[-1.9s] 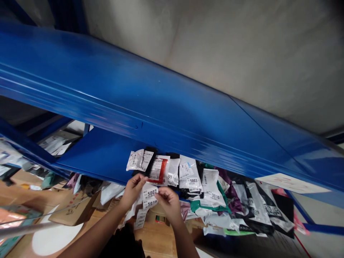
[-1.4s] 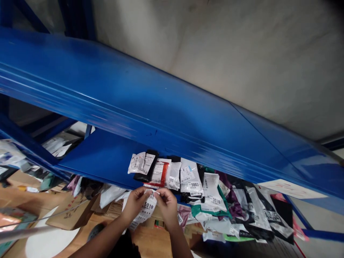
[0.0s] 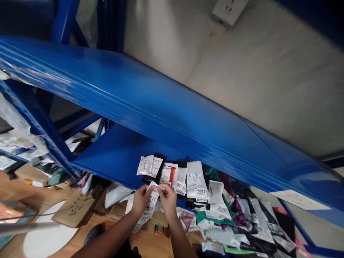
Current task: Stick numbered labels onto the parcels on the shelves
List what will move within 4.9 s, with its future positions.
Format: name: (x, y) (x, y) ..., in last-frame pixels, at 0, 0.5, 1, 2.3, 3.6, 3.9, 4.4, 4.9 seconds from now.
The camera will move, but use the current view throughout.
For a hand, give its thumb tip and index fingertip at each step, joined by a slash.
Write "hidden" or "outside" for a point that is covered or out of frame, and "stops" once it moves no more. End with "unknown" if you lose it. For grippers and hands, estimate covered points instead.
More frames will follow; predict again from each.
strip of numbered labels: (147, 209) (144, 215) (142, 220) (132, 209) (137, 190) stops
label 5010: (154, 188) (153, 180) stops
label 5011: (152, 199) (150, 197) (149, 201) (157, 165) (155, 162) (154, 169) (149, 171) (150, 171)
label 5012: hidden (147, 207) (145, 212) (141, 196) hidden hidden hidden hidden
label 5013: hidden (143, 219) (141, 224) (135, 205) hidden hidden hidden hidden
left hand: (154, 185)/(150, 194) (152, 193)/(148, 199) (151, 196)/(145, 203) (142, 184)/(134, 194) (140, 175)/(144, 165) stops
right hand: (158, 186)/(156, 188) (155, 177)/(153, 178) (152, 182)/(157, 172) (161, 163)/(161, 165) (156, 160)/(157, 162) (154, 166)/(156, 169) (151, 167)/(153, 171) (150, 168)/(154, 171)

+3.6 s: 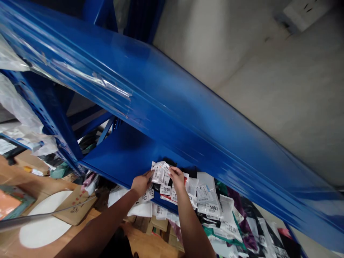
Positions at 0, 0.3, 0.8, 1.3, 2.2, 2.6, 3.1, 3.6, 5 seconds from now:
label 5011: (167, 169) (166, 177) (160, 179) (161, 179) (161, 179) (161, 178) hidden hidden hidden
left hand: (149, 181)/(154, 170) (149, 181)/(154, 170) (149, 182)/(154, 170) (150, 182)/(154, 171) (151, 180)/(153, 170) (151, 180)/(153, 170) (151, 180)/(153, 171) (156, 174)/(154, 172) (154, 181)/(156, 173)
right hand: (169, 168)/(168, 170) (168, 175)/(168, 178) (163, 175)/(164, 179) (162, 176)/(165, 179) (162, 173)/(167, 175) (166, 175)/(165, 176) (160, 173)/(158, 180) (160, 177)/(160, 178) (161, 174)/(159, 177)

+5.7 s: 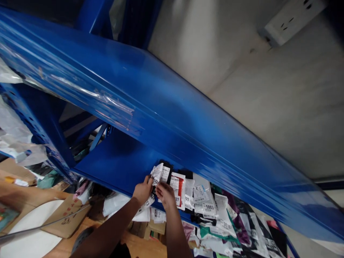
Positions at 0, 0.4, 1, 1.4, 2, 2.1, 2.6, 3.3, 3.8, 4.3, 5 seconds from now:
strip of numbered labels: (147, 203) (148, 202) (141, 211) (135, 248) outside outside outside (148, 254) (148, 244) (143, 242) (156, 229)
label 5012: hidden hidden hidden (145, 240) outside outside outside (156, 245) (151, 236) (146, 228) (154, 211)
label 5013: hidden hidden hidden (133, 252) hidden hidden hidden hidden hidden hidden (155, 222)
left hand: (151, 185)/(152, 181) (151, 186)/(153, 181) (143, 193)/(160, 185) (145, 214)/(152, 206) outside outside outside (154, 238)/(152, 240) (138, 222)/(142, 221) (144, 225)/(145, 224) (151, 213)/(152, 214)
right hand: (157, 181)/(159, 184) (159, 179)/(158, 182) (168, 181)/(164, 186) (149, 214)/(145, 205) outside outside outside (159, 223)/(155, 220) (159, 215)/(155, 208) (154, 217)/(151, 218) (153, 209)/(153, 209)

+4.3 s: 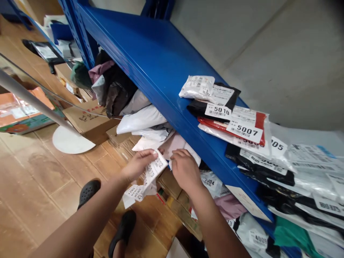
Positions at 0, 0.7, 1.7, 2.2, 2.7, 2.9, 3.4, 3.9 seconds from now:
strip of numbered labels: (150, 174) (173, 175) (149, 173) (154, 172) (156, 169) (155, 179) (143, 168) (155, 153)
label 5012: (160, 161) (176, 153) hidden hidden hidden hidden hidden hidden
label 5013: hidden (173, 165) (159, 149) stops
label 5014: hidden (173, 176) (155, 160) (156, 158) (158, 161) (157, 160) (152, 154) (158, 138)
label 5015: hidden hidden (152, 169) (153, 167) (155, 169) (156, 171) (146, 164) (157, 148)
label 5016: hidden hidden (149, 175) (150, 175) (154, 178) (156, 179) (141, 174) hidden
label 5017: hidden hidden (147, 183) (151, 185) (155, 188) (156, 189) hidden hidden
left hand: (158, 154)/(159, 157) (172, 149)/(172, 156) (159, 148)/(157, 155) (160, 147)/(159, 152) (159, 146)/(160, 152) (159, 146)/(156, 156) (149, 146)/(151, 148) (158, 132)/(154, 141)
right hand: (175, 158)/(169, 158) (176, 151)/(175, 151) (163, 150)/(160, 148) (164, 150)/(161, 148) (163, 148)/(162, 148) (164, 149)/(162, 150) (164, 144)/(159, 136) (159, 134)/(159, 134)

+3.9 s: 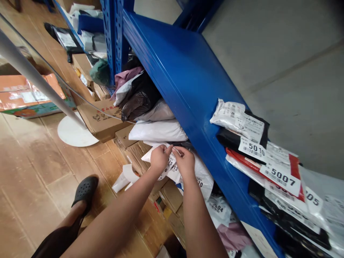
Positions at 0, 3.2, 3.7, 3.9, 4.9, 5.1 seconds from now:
strip of numbered labels: (166, 168) (189, 181) (184, 177) (181, 176) (145, 146) (145, 150)
label 5015: (169, 163) (189, 147) (187, 147) (184, 147) (192, 145) (193, 145)
label 5016: hidden hidden (193, 155) (190, 157) (156, 142) (156, 146)
label 5017: hidden (193, 168) (189, 166) (188, 165) (146, 146) (146, 151)
left hand: (172, 146)/(167, 155) (191, 145)/(193, 148) (188, 148)/(188, 151) (190, 149)/(187, 156) (161, 134)/(160, 138) (160, 139)/(159, 140)

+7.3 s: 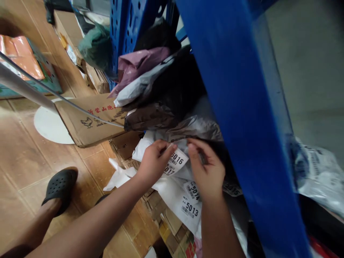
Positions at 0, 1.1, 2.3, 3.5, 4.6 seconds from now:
strip of numbered labels: (169, 169) (180, 213) (186, 161) (124, 174) (143, 140)
label 5016: (177, 158) (203, 172) hidden (217, 185) hidden
label 5017: (169, 170) (193, 196) (202, 134) (193, 128) hidden
left hand: (176, 145)/(172, 155) (191, 186)/(176, 193) (200, 127)/(198, 135) (132, 150)/(118, 163) (158, 98)/(154, 113)
right hand: (188, 148)/(188, 141) (211, 171)/(206, 172) (207, 141)/(208, 134) (191, 137)/(192, 121) (159, 100)/(160, 103)

